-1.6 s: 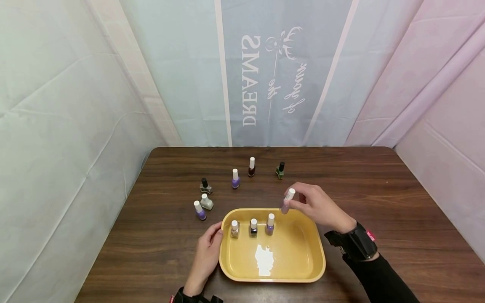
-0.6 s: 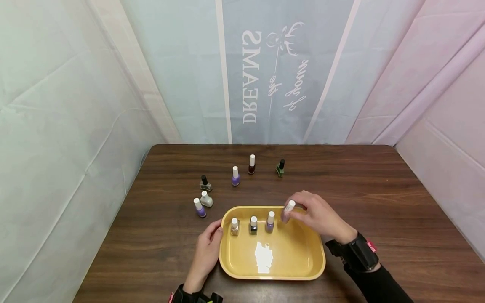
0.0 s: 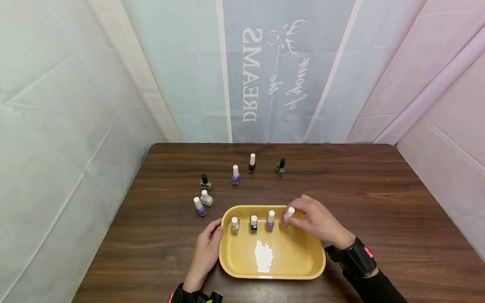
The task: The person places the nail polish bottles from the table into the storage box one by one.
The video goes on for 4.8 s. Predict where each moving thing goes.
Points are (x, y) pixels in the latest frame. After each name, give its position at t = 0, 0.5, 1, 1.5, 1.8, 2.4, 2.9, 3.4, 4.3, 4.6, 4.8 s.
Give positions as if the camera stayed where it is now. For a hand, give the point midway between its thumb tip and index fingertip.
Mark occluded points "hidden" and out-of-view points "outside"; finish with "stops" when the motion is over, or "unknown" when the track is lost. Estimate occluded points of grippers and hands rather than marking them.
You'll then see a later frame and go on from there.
right hand: (290, 221) (289, 223) (288, 227) (288, 227) (287, 226) (287, 222) (287, 221) (287, 220) (288, 211) (287, 201) (285, 192)

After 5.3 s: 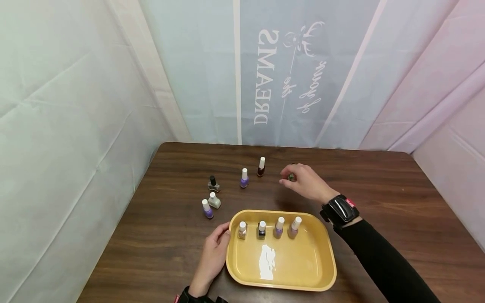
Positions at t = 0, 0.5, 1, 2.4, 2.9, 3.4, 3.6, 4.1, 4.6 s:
right hand: (285, 181) (278, 170) (272, 165) (265, 165) stops

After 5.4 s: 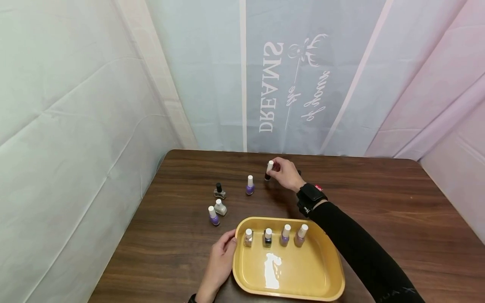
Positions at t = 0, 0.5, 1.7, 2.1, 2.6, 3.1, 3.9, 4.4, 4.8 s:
dark red nail polish bottle with white cap: (269, 171) (271, 170) (278, 172) (285, 175) (293, 181) (300, 188) (313, 198) (318, 204) (321, 210)
right hand: (272, 170) (273, 170) (280, 173) (287, 176) (296, 182) (304, 190) (317, 198) (322, 204) (326, 209)

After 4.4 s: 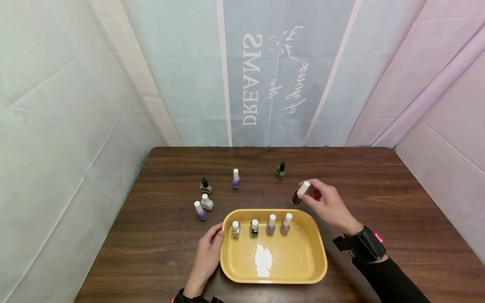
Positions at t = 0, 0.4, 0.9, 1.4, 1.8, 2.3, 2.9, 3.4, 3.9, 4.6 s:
dark red nail polish bottle with white cap: (301, 194) (304, 199) (306, 205) (305, 214) (305, 219) (303, 223) stops
right hand: (305, 193) (309, 198) (312, 204) (310, 212) (310, 218) (308, 222) (306, 226) stops

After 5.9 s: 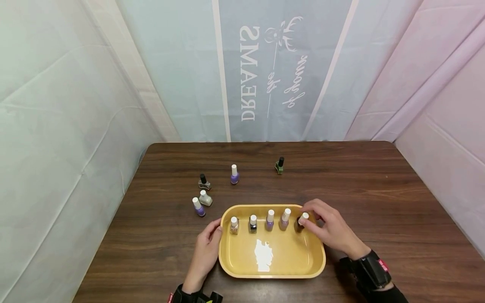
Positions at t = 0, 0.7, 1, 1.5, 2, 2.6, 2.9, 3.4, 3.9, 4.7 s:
left hand: (226, 224) (226, 225) (226, 224) (225, 222) (204, 214) (197, 204) stops
right hand: (307, 218) (304, 200) (299, 206) stops

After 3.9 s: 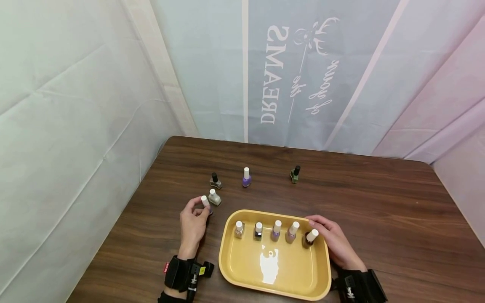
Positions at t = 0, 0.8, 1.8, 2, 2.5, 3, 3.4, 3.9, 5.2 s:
purple nail polish bottle with white cap: (207, 205) (206, 206) (207, 207) (207, 207) (207, 208) (207, 210) (212, 214) (218, 221) (232, 241)
left hand: (209, 204) (209, 205) (208, 205) (208, 205) (208, 205) (209, 208) (214, 212) (221, 219) (236, 243)

